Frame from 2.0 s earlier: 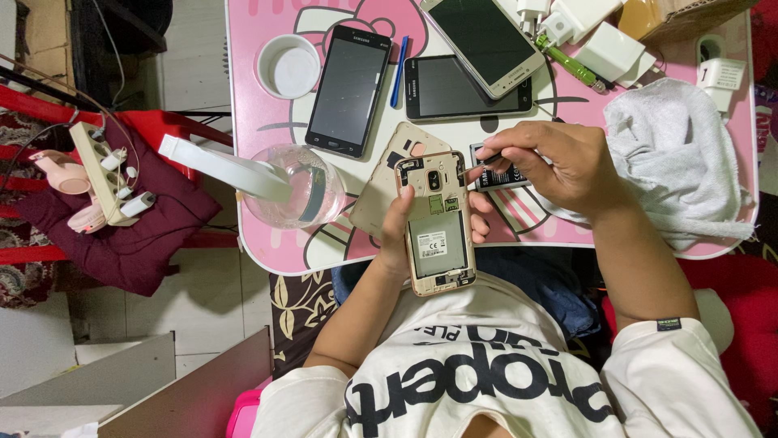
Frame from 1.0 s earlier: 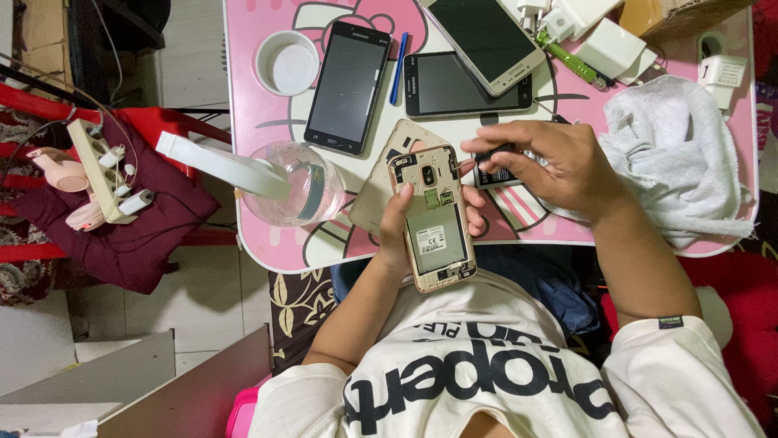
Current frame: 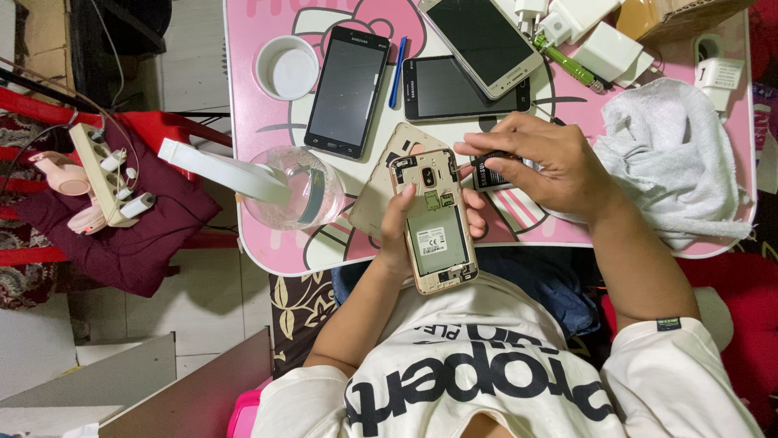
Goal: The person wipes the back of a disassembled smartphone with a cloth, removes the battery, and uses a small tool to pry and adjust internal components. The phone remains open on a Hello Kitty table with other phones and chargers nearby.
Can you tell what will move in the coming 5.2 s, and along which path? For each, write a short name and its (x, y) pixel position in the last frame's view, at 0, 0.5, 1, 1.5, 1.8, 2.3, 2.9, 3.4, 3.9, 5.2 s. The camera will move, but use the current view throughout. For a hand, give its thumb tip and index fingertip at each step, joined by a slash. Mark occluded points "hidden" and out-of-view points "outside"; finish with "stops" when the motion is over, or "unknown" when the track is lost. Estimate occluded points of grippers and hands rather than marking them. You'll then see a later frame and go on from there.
left hand: (409, 185)/(471, 170) (412, 186)/(474, 172) (415, 189)/(474, 174) (413, 187)/(475, 172) (417, 189)/(477, 173) (417, 189)/(476, 173) (419, 189)/(476, 174) stops
right hand: (487, 169)/(473, 145) (486, 168)/(471, 132) (484, 164)/(470, 141) (491, 170)/(499, 160) (497, 153)/(489, 129) (492, 168)/(486, 151) (490, 165)/(485, 153) (488, 170)/(495, 159) (489, 168)/(489, 157) (504, 159)/(497, 144)

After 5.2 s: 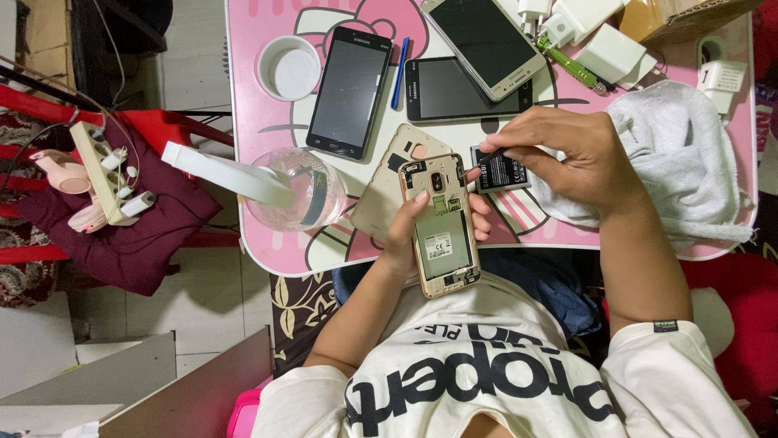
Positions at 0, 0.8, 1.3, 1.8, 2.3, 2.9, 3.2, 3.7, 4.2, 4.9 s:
gold smartphone with back cover removed: (440, 225) (440, 226) (440, 226) (439, 225) (440, 225) (459, 234) (443, 230) (439, 227) stops
small black screwdriver: (494, 155) (498, 163) (501, 164) (498, 160) (500, 156) (526, 199) (520, 192) (508, 187) (510, 180) (503, 184)
left hand: (425, 193)/(476, 172) (425, 193)/(476, 173) (426, 194)/(478, 174) (425, 192)/(476, 171) (427, 195)/(477, 172) (476, 273)/(471, 191) (461, 236)/(468, 173) (443, 218)/(465, 175) (444, 214)/(465, 170) (436, 211)/(457, 167)
right hand: (506, 160)/(499, 145) (503, 168)/(507, 156) (505, 168)/(518, 156) (510, 165)/(508, 152) (511, 161)/(511, 142) (534, 193)/(560, 192) (535, 198)/(549, 189) (520, 191)/(533, 183) (520, 168)/(535, 174) (514, 184)/(524, 180)

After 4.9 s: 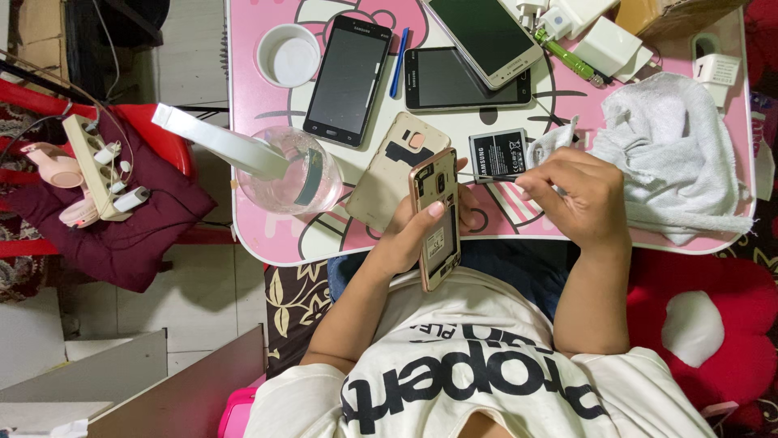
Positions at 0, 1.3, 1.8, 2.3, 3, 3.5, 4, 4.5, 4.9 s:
small black screwdriver: (504, 179) (502, 180) (500, 186) (472, 195) (466, 192) (461, 189) (469, 189) (462, 183) (463, 185)
left hand: (438, 205)/(459, 163) (441, 205)/(459, 163) (382, 168)/(455, 155) (376, 176)/(461, 166) (383, 181)/(458, 170) (380, 179)/(459, 172) (387, 184)/(462, 168) (390, 182)/(464, 174) (391, 186)/(469, 196)
right hand: (516, 179)/(526, 175) (512, 192)/(514, 180) (500, 189)/(512, 182) (476, 204)/(474, 186) (471, 203)/(474, 186) (467, 192)/(466, 176) (483, 198)/(492, 179) (469, 185)/(470, 168) (463, 188)/(471, 170)

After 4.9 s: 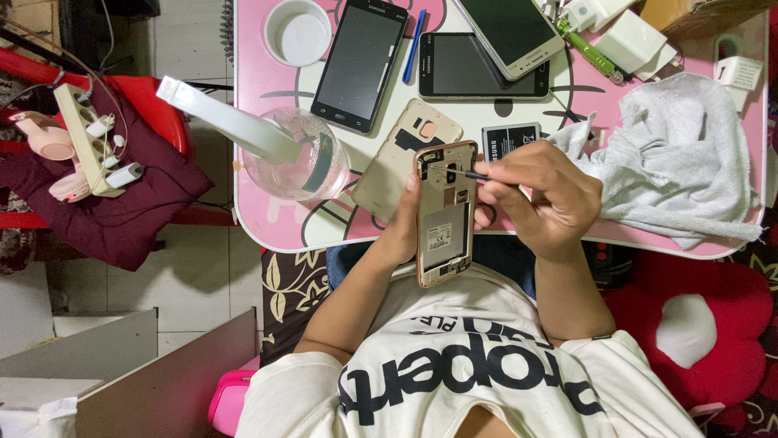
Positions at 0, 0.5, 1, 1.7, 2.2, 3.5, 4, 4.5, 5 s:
gold smartphone with back cover removed: (445, 213) (451, 219) (447, 215) (448, 216) (447, 219) (456, 222) stops
small black screwdriver: (484, 178) (497, 179) (484, 182) (486, 184) (485, 178) (510, 207) (504, 184) (497, 199) (501, 192)
left hand: (405, 175)/(483, 190) (418, 180)/(481, 176) (409, 175)/(479, 189) (411, 176)/(479, 196) (412, 177)/(479, 197) (429, 189)/(476, 193) (432, 190)/(484, 195) (424, 182)/(482, 191) (426, 185)/(482, 177)
right hand: (484, 182)/(493, 163) (505, 181)/(515, 160) (494, 185)/(492, 168) (486, 191)/(478, 176) (489, 180)/(477, 164) (488, 224)/(495, 195) (505, 191)/(524, 157) (500, 205)/(511, 191) (503, 198)/(521, 188)

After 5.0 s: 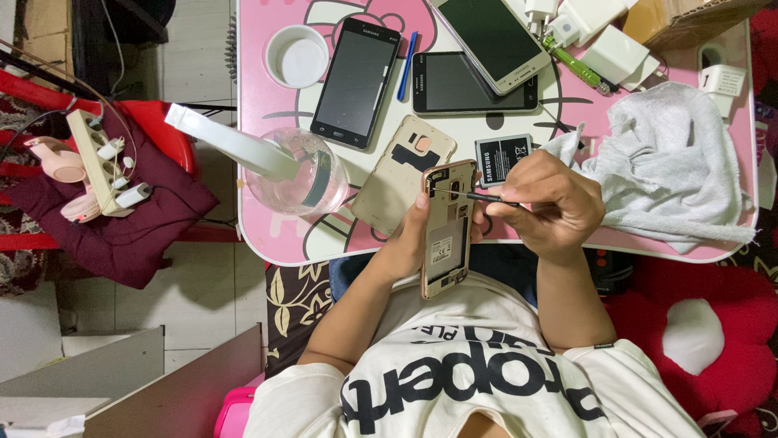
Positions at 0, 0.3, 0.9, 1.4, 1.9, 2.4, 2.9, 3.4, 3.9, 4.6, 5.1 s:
gold smartphone with back cover removed: (447, 227) (446, 227) (445, 227) (450, 233) (436, 214) (436, 212) (437, 215) (436, 224) (447, 233) stops
small black screwdriver: (489, 198) (480, 192) (485, 196) (468, 216) (523, 241) (536, 255) (549, 268) (481, 165) (494, 162) stops
left hand: (418, 193)/(474, 184) (416, 191)/(473, 186) (412, 191)/(475, 187) (432, 203)/(477, 210) (396, 189)/(454, 166) (401, 185)/(457, 158) (398, 185)/(460, 165) (389, 174)/(475, 183) (412, 188)/(481, 192) (417, 187)/(482, 197) (420, 187)/(481, 194)
right hand: (491, 204)/(508, 194) (489, 196)/(497, 185) (483, 201)/(501, 191) (473, 202)/(469, 191) (511, 251)/(507, 242) (497, 223)/(500, 192) (520, 272)/(522, 258) (490, 168)/(482, 160) (486, 164)/(503, 139) (494, 164)/(496, 149) (498, 162)/(499, 147)

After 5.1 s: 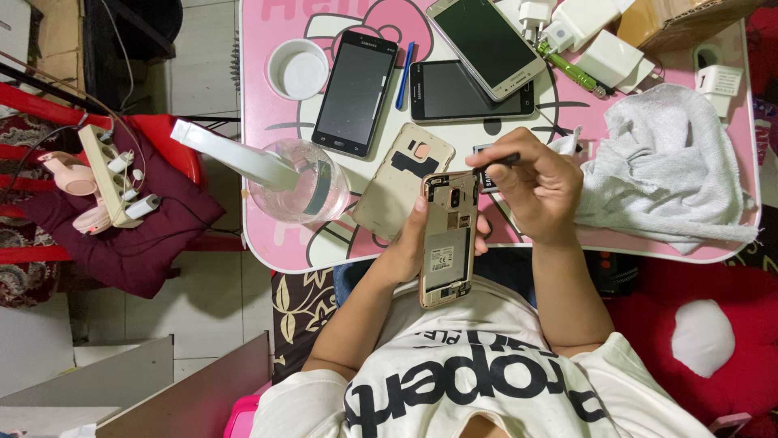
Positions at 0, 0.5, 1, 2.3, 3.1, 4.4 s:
small black screwdriver: (490, 165) (489, 184) (487, 184) (502, 172) (501, 176) (479, 191)
left hand: (416, 195)/(477, 201) (417, 195)/(479, 209) (415, 196)/(479, 205) (408, 199)/(472, 192) (417, 214)/(472, 200) (404, 210)/(468, 206)
right hand: (490, 169)/(491, 155) (484, 185)/(497, 178) (484, 189)/(496, 179) (504, 172)/(503, 165) (505, 176)/(500, 169) (489, 194)/(492, 187)

